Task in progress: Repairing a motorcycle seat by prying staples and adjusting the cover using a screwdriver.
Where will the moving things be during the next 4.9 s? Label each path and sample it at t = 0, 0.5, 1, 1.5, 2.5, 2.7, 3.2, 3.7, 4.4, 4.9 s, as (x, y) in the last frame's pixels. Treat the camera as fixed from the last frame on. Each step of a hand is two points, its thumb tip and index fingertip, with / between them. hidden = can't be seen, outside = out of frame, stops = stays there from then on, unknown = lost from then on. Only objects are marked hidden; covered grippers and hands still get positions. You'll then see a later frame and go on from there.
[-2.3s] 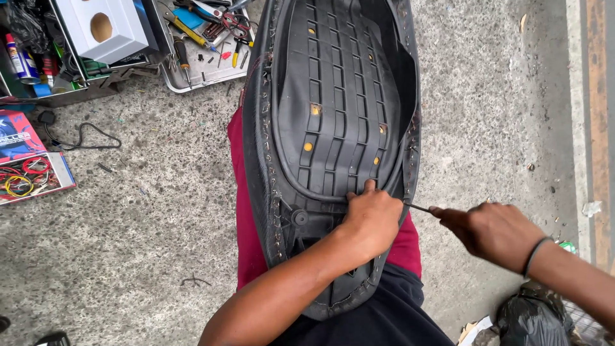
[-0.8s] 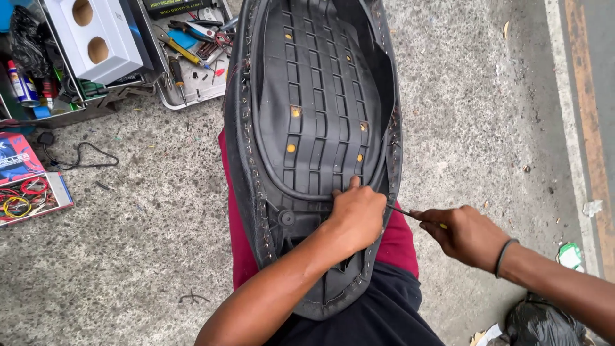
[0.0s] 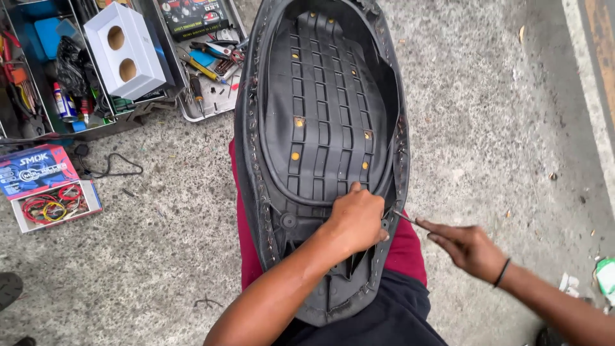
yellow-handled screwdriver: (419, 224) (420, 240) (417, 231) (415, 232) (418, 253) (417, 250) (410, 238) (412, 262) (414, 263) (406, 253)
right hand: (431, 243)/(420, 224) (433, 261)/(422, 239) (429, 244)/(416, 238) (428, 249)/(414, 230) (430, 277)/(416, 248) (444, 276)/(417, 244) (427, 259)/(410, 233) (425, 286)/(414, 258) (430, 291)/(416, 263) (424, 271)/(405, 251)

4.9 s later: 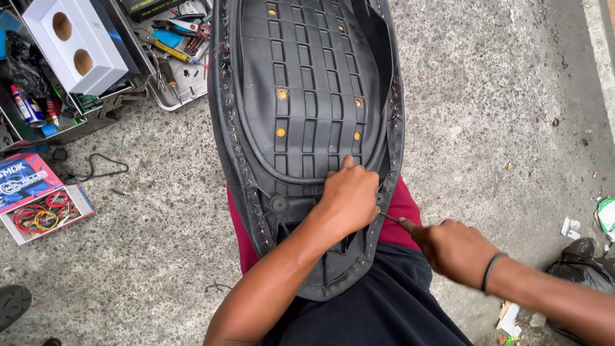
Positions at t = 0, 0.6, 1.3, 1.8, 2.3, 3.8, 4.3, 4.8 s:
yellow-handled screwdriver: (403, 224) (401, 220) (401, 210) (434, 175) (386, 173) (392, 152) (408, 162) (414, 173)
black motorcycle seat: (310, 117) (307, 118) (333, 146) (340, 126) (350, 133) (341, 133) (341, 144) (348, 140)
left hand: (373, 209)/(365, 202) (373, 214)/(357, 205) (391, 215)/(381, 187) (402, 217)/(394, 171) (399, 166)/(389, 176) (408, 146)/(400, 146) (422, 152)/(422, 149) (429, 167)/(432, 159)
right hand: (421, 240)/(401, 222) (432, 236)/(399, 217) (396, 212)/(401, 188) (420, 181)/(420, 171) (427, 177)/(429, 157) unknown

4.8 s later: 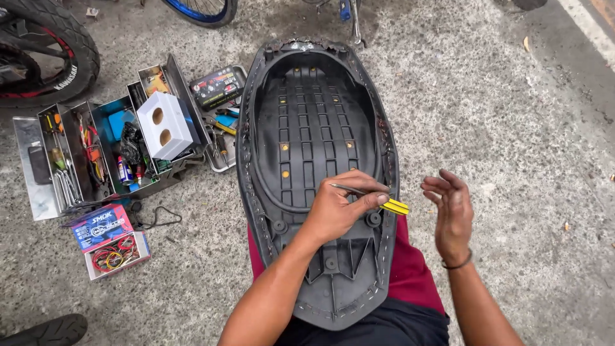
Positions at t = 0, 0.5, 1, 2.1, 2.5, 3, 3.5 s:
yellow-handled screwdriver: (374, 198) (440, 244) (420, 265) (403, 261) (409, 263) (417, 272) (400, 267)
black motorcycle seat: (318, 173) (313, 171) (307, 171) (300, 162) (304, 167) (312, 168) (307, 156)
left hand: (385, 193)/(388, 186) (386, 251)/(386, 199) (366, 233)/(364, 207) (369, 228)/(365, 213) (370, 219)/(367, 204) (373, 228)/(374, 212) (363, 224)/(364, 211)
right hand: (447, 200)/(437, 174) (442, 261)/(434, 242) (435, 284)/(416, 258) (421, 277)/(400, 256) (420, 274)/(409, 255) (443, 288)/(415, 264) (421, 280)/(395, 263)

